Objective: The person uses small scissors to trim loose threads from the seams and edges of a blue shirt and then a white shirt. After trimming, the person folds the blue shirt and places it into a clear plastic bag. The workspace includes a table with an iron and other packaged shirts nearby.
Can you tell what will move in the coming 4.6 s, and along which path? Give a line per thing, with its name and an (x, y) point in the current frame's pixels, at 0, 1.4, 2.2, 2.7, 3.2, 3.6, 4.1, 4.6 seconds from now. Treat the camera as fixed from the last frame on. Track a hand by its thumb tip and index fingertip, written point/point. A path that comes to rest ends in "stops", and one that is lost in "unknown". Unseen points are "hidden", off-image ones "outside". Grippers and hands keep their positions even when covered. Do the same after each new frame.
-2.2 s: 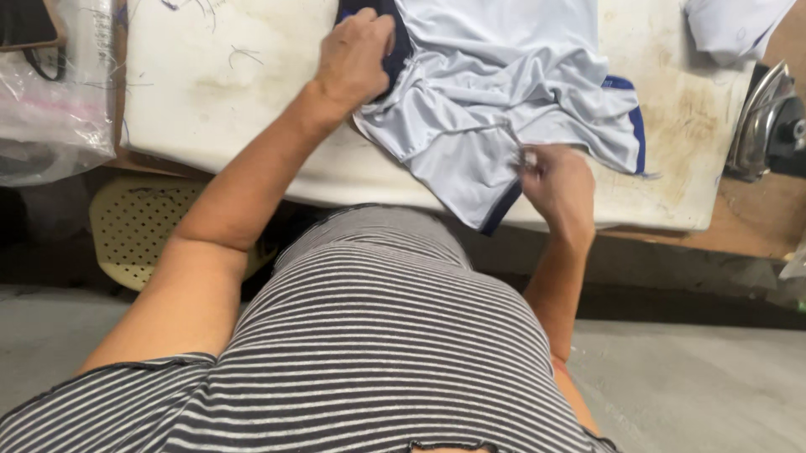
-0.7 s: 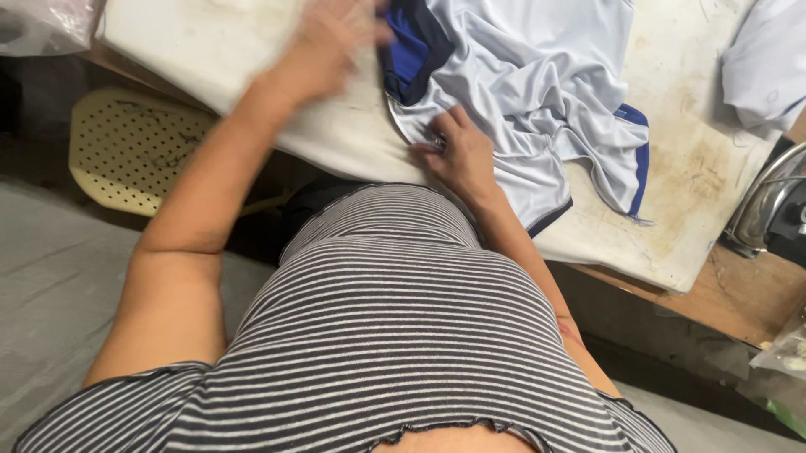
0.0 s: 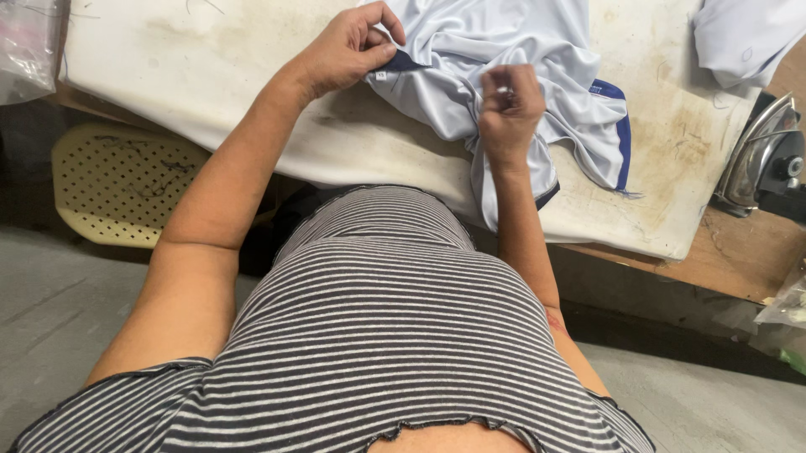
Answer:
white shirt with navy trim: (504, 76) (500, 82) (502, 62) (512, 51) (515, 63) (510, 61) (499, 62) (471, 78)
small black thread snips: (504, 88) (545, 37) (456, 87) (466, 67) (511, 12) (471, 35) (468, 40) (505, 21)
left hand: (393, 51)/(399, 45) (455, 81)/(456, 69) (421, 83)/(419, 66) (434, 59)/(434, 36) (420, 53)/(419, 17) (411, 48)/(405, 5) (409, 78)/(415, 53) (388, 85)/(412, 82)
right hand: (482, 80)/(484, 79) (506, 42)/(506, 48) (449, 90)/(440, 78) (444, 64)/(447, 63) (480, 17)/(475, 34) (428, 52)/(428, 34) (431, 76)/(441, 70) (446, 60)/(455, 50)

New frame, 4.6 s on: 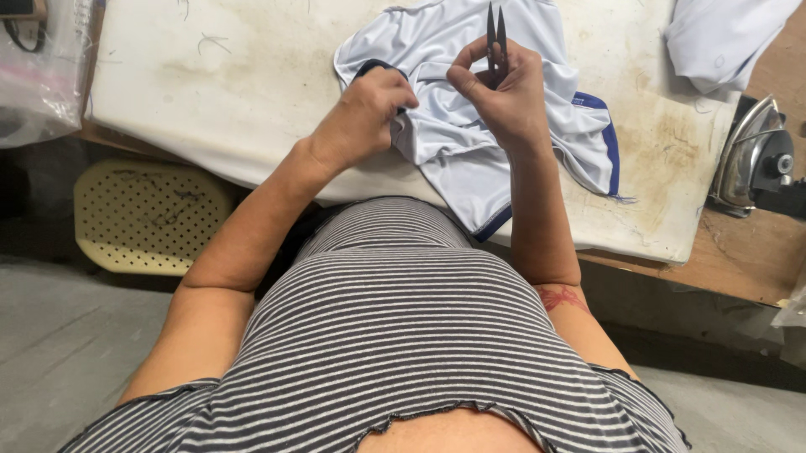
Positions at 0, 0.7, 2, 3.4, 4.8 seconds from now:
white shirt with navy trim: (469, 101) (474, 102) (482, 86) (486, 87) (492, 92)
small black thread snips: (496, 48) (463, 73) (429, 107) (469, 68) (471, 71)
left hand: (393, 111)/(414, 107) (390, 118)/(415, 115) (403, 108)/(427, 81) unknown
right hand: (445, 85)/(453, 76) (455, 95)/(448, 99) (429, 99)/(453, 123) (449, 74)/(448, 81) (432, 81)/(435, 80)

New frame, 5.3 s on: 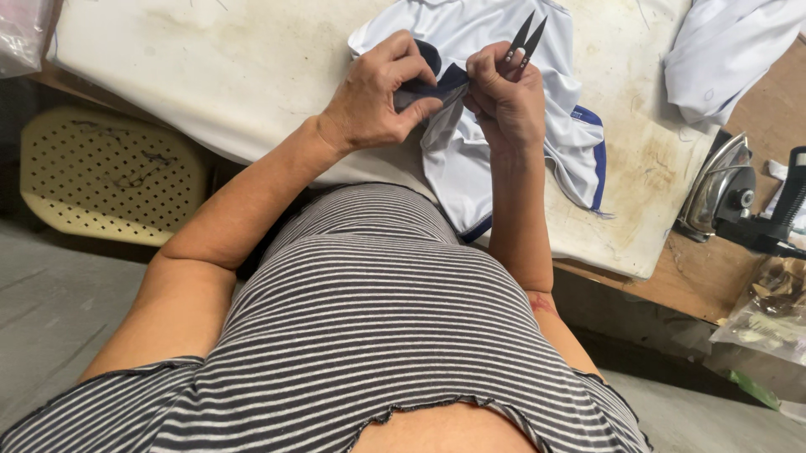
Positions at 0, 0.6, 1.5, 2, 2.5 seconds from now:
small black thread snips: (519, 52) (505, 64) (487, 80) (442, 81) (484, 123)
left hand: (432, 99)/(426, 86) (442, 89)/(458, 73) (419, 75)/(437, 44) (410, 81)/(438, 51) (335, 38)/outside
right hand: (479, 55)/(478, 70) (488, 52)/(491, 61) (475, 72)/(484, 94) (447, 81)/(448, 96) (482, 118)/(497, 108)

